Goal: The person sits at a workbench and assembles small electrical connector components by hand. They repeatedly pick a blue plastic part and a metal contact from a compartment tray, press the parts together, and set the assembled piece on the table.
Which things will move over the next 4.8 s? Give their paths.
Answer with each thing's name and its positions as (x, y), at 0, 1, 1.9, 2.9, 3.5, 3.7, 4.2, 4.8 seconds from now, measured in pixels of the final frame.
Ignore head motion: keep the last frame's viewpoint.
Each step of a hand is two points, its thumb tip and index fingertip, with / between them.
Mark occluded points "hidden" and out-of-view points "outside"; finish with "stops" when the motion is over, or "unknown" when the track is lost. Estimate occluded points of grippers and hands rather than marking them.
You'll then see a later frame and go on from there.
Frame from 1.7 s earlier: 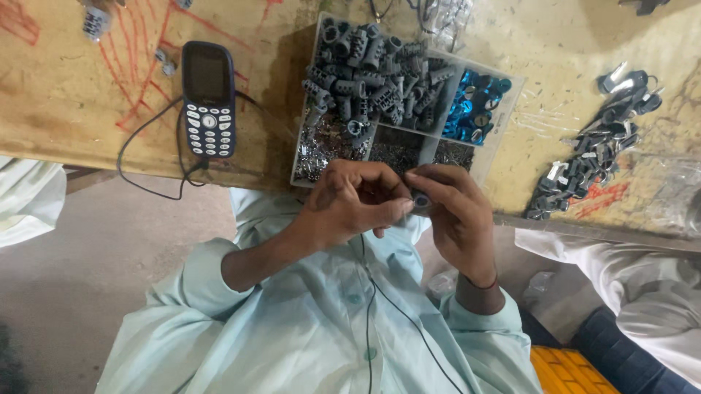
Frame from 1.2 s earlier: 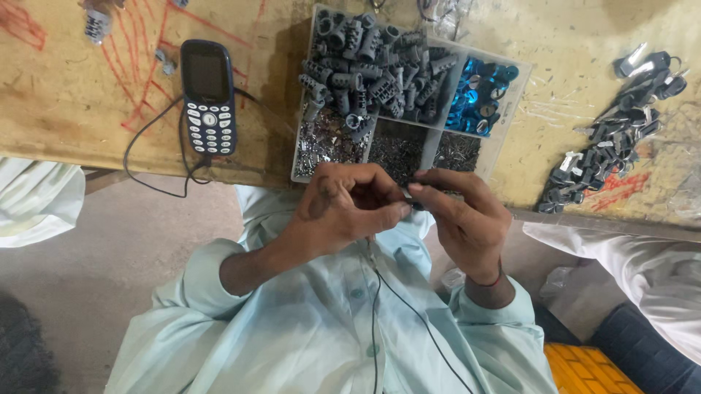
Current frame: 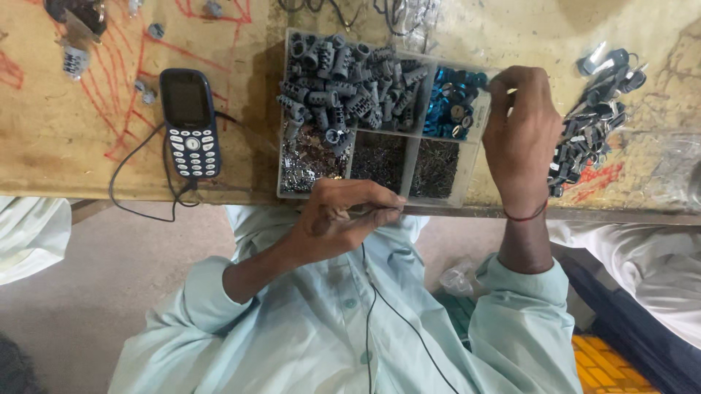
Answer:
gray plastic cylinder: hidden hidden (397, 223) (487, 136) stops
pile of black-headed keys: (592, 120) (592, 120) (592, 120) (568, 153) (542, 128) stops
left hand: (393, 215)/(397, 207) (385, 236)/(404, 217) (387, 224)/(405, 205) (342, 186)/(352, 175) (299, 187)/(295, 170) (302, 189)/(300, 184) (321, 184)/(324, 174) (353, 194)/(353, 183)
right hand: (495, 87)/(501, 87) (388, 230)/(389, 200) (424, 218)/(419, 204) (596, 71)/(630, 66) (584, 136)/(615, 120) (583, 132)/(587, 105) (374, 186)/(381, 179) (388, 181)/(392, 172)

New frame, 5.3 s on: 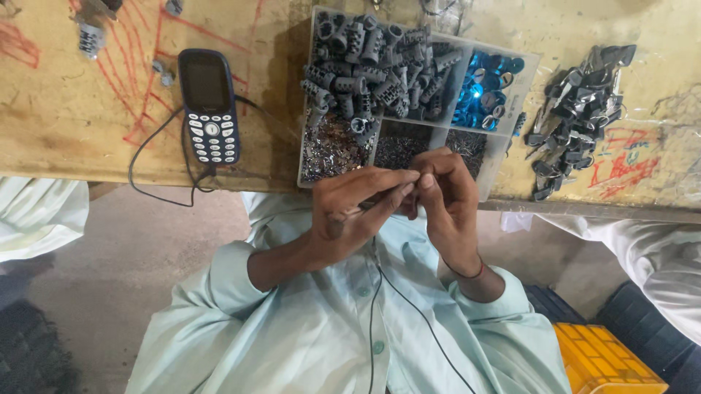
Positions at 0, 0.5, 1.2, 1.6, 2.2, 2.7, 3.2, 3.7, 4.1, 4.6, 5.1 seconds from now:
gray plastic cylinder: hidden hidden hidden hidden hidden hidden hidden hidden hidden (441, 188) (415, 201)
small metal contact: (417, 178) (415, 184) (398, 189) (413, 188) (401, 183) (411, 188) (415, 191) (419, 199) (411, 196) (427, 196) hidden
left hand: (405, 190)/(413, 173) (392, 194)/(410, 177) (393, 202)/(397, 191) (404, 198)/(412, 187) (398, 187)/(398, 175) (401, 190)/(408, 184) (405, 196)/(410, 187) (409, 198)/(413, 190) (403, 201)/(409, 196) (419, 200)/(421, 198) (411, 197)/(405, 191)
right hand: (426, 177)/(421, 180) (421, 184)/(418, 180) (409, 191)/(402, 165) (430, 178)/(424, 160) (454, 172)/(463, 162) (420, 186)/(426, 185) (425, 191)/(420, 194) (424, 195)/(432, 185) (433, 165)/(445, 137) (451, 188)/(437, 172) (447, 206)/(422, 186)

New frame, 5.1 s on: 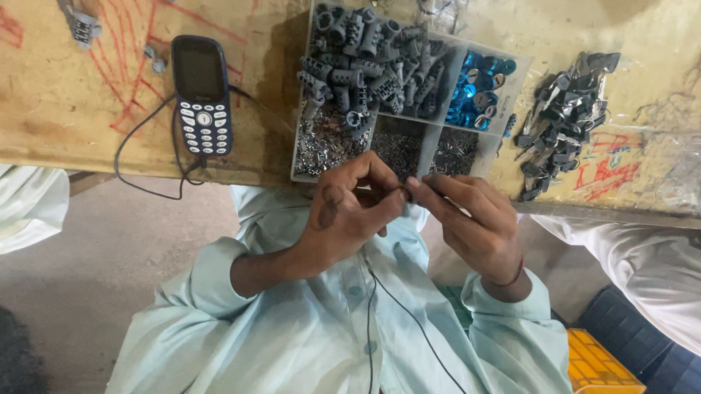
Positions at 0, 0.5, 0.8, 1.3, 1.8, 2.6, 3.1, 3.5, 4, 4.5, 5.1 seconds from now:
gray plastic cylinder: (509, 125) (509, 125) (509, 125) (509, 125) (509, 125) (509, 125) (509, 125) (400, 159) hidden hidden hidden
gray plastic cylinder: (407, 200) hidden hidden hidden (396, 184) (402, 188) (400, 191) (401, 198) hidden hidden hidden
blue round cap: hidden hidden hidden hidden (407, 186) (412, 190) (410, 192) (410, 202) hidden hidden hidden
black-headed key set: hidden hidden hidden hidden hidden (521, 139) (525, 144) (431, 189) (465, 174) hidden hidden
left hand: (404, 196)/(398, 191) (405, 200)/(411, 189) (407, 201)/(411, 191) (396, 216)/(414, 190) (397, 191)/(410, 171) (405, 198)/(414, 180) (402, 200)/(414, 181) (397, 205)/(412, 183) (381, 218)/(374, 211) (321, 173)/(324, 161) (361, 172)/(363, 158)
right hand: (439, 206)/(415, 185) (481, 89)/(482, 87) (490, 83)/(494, 81) (415, 209)/(422, 187) (501, 164)/(507, 137) (498, 162)/(518, 156) (513, 147)/(536, 140) (427, 201)/(465, 194) (414, 211)/(425, 143) (404, 161)/(412, 154) (405, 166)/(409, 158)

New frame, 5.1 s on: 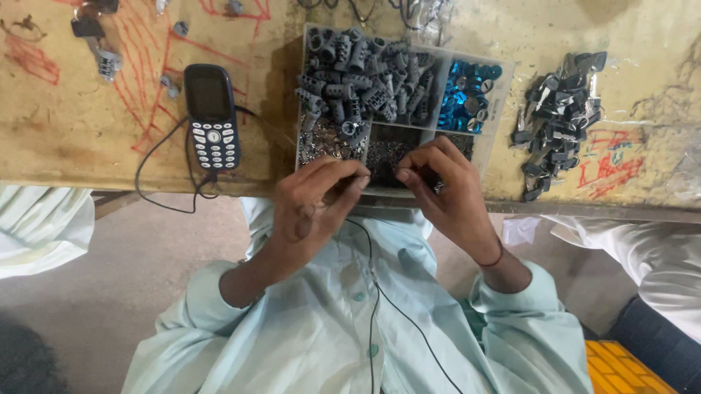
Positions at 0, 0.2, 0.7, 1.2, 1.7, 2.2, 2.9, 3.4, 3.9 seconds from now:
small metal contact: (367, 175) (397, 181) (410, 182) (399, 216) (396, 199) (409, 194) (413, 201) (412, 205) (402, 210)
left hand: (362, 181)/(362, 168) (385, 190)/(385, 166) (388, 196)/(400, 180) (389, 219)/(391, 209) (392, 205)/(393, 197) (404, 196)/(407, 189) (400, 204)/(406, 197) (402, 207)/(404, 198) (396, 215)/(398, 211)
right hand: (405, 175)/(409, 167) (419, 177)/(415, 180) (411, 181)/(413, 184) (416, 205)/(422, 191) (442, 184)/(448, 173) (420, 201)/(428, 193) (421, 206)/(422, 204) (417, 203)/(435, 195) (432, 149)/(434, 144)

